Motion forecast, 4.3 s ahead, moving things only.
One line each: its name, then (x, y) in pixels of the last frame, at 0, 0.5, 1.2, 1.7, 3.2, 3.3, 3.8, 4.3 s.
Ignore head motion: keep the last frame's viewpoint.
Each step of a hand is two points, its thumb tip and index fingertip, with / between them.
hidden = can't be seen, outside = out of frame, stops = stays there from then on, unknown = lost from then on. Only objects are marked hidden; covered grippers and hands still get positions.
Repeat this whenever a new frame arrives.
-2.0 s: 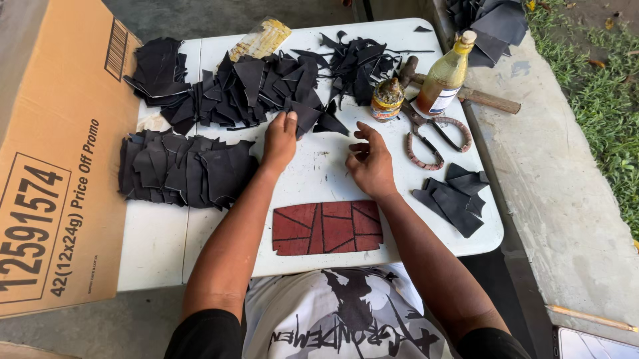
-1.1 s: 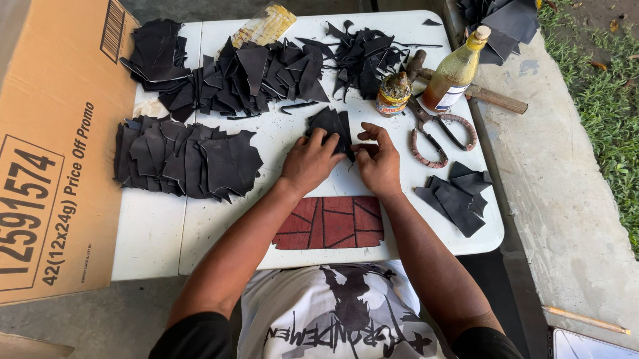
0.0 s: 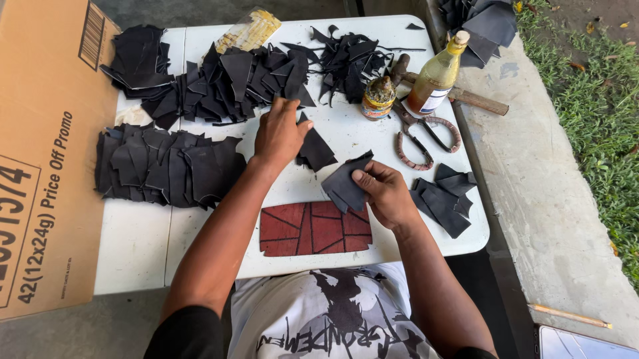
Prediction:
narrow black leather piece: hidden (329, 193) hidden hidden (301, 225) stops
wide black leather piece: (346, 182) (347, 198) (348, 222) (340, 227) (339, 215) (341, 218) (330, 212) (319, 211)
left hand: (314, 121)/(300, 107) (321, 169)/(326, 171) (332, 219)/(342, 202) (322, 202)/(335, 202) (304, 240)/(292, 203) (303, 243)/(293, 205) (306, 244)/(296, 212) (307, 243)/(294, 212)
right hand: (356, 173)/(355, 176) (342, 198)/(349, 197) (358, 226)/(360, 215) (350, 234)/(355, 223) (333, 225)/(350, 216) (333, 234)/(351, 224) (323, 235)/(334, 208) (321, 238)/(331, 208)

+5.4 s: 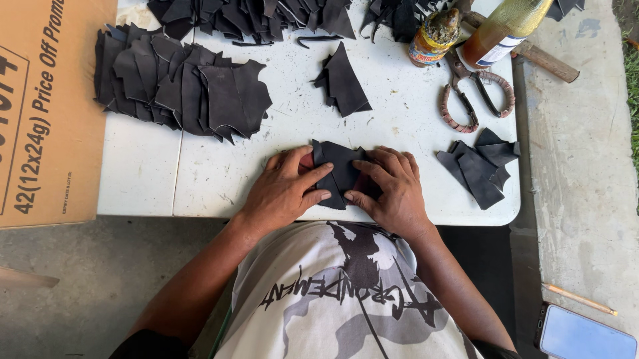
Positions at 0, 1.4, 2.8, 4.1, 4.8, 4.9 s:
red template with black lines: (333, 177) (335, 176) (347, 153) (393, 76) (398, 86) (401, 89)
narrow black leather piece: (326, 181) (325, 180) (332, 151) (373, 79) (373, 94) (379, 96)
wide black leather piece: (344, 167) (346, 168) (359, 136) (399, 60) (403, 72) (410, 76)
left hand: (328, 197)/(328, 167) (327, 198)/(327, 168) (336, 129)/(330, 119) (372, 57)/(361, 28) (377, 71)/(373, 54) (381, 74)/(376, 56)
right hand: (343, 197)/(357, 163) (341, 198)/(357, 148) (381, 144)/(398, 108) (383, 165)/(398, 115) (373, 175)/(400, 123) (372, 177)/(402, 124)

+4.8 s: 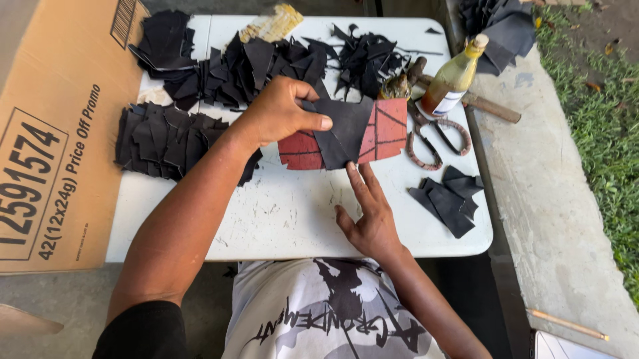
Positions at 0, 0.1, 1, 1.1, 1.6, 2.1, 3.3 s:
red template with black lines: (342, 134) (345, 135) (352, 138) (351, 139) (354, 144) (345, 145) (318, 189)
narrow black leather piece: (327, 142) (332, 143) (336, 145) (336, 145) (335, 149) (332, 152) (317, 187)
wide black leather piece: (348, 124) (353, 126) (358, 125) (358, 127) (359, 134) (352, 135) (336, 179)
left hand: (327, 124)/(324, 112) (330, 126)/(326, 114) (336, 126)/(329, 108) (339, 127)/(334, 104) (338, 135)/(336, 103) (333, 136)/(326, 108) (315, 167)/(317, 140)
right hand: (339, 210)/(353, 162) (338, 211)/(354, 163) (344, 213)/(362, 166) (344, 215)/(361, 168) (339, 220)/(357, 173) (338, 220)/(356, 172) (337, 173)/(336, 165)

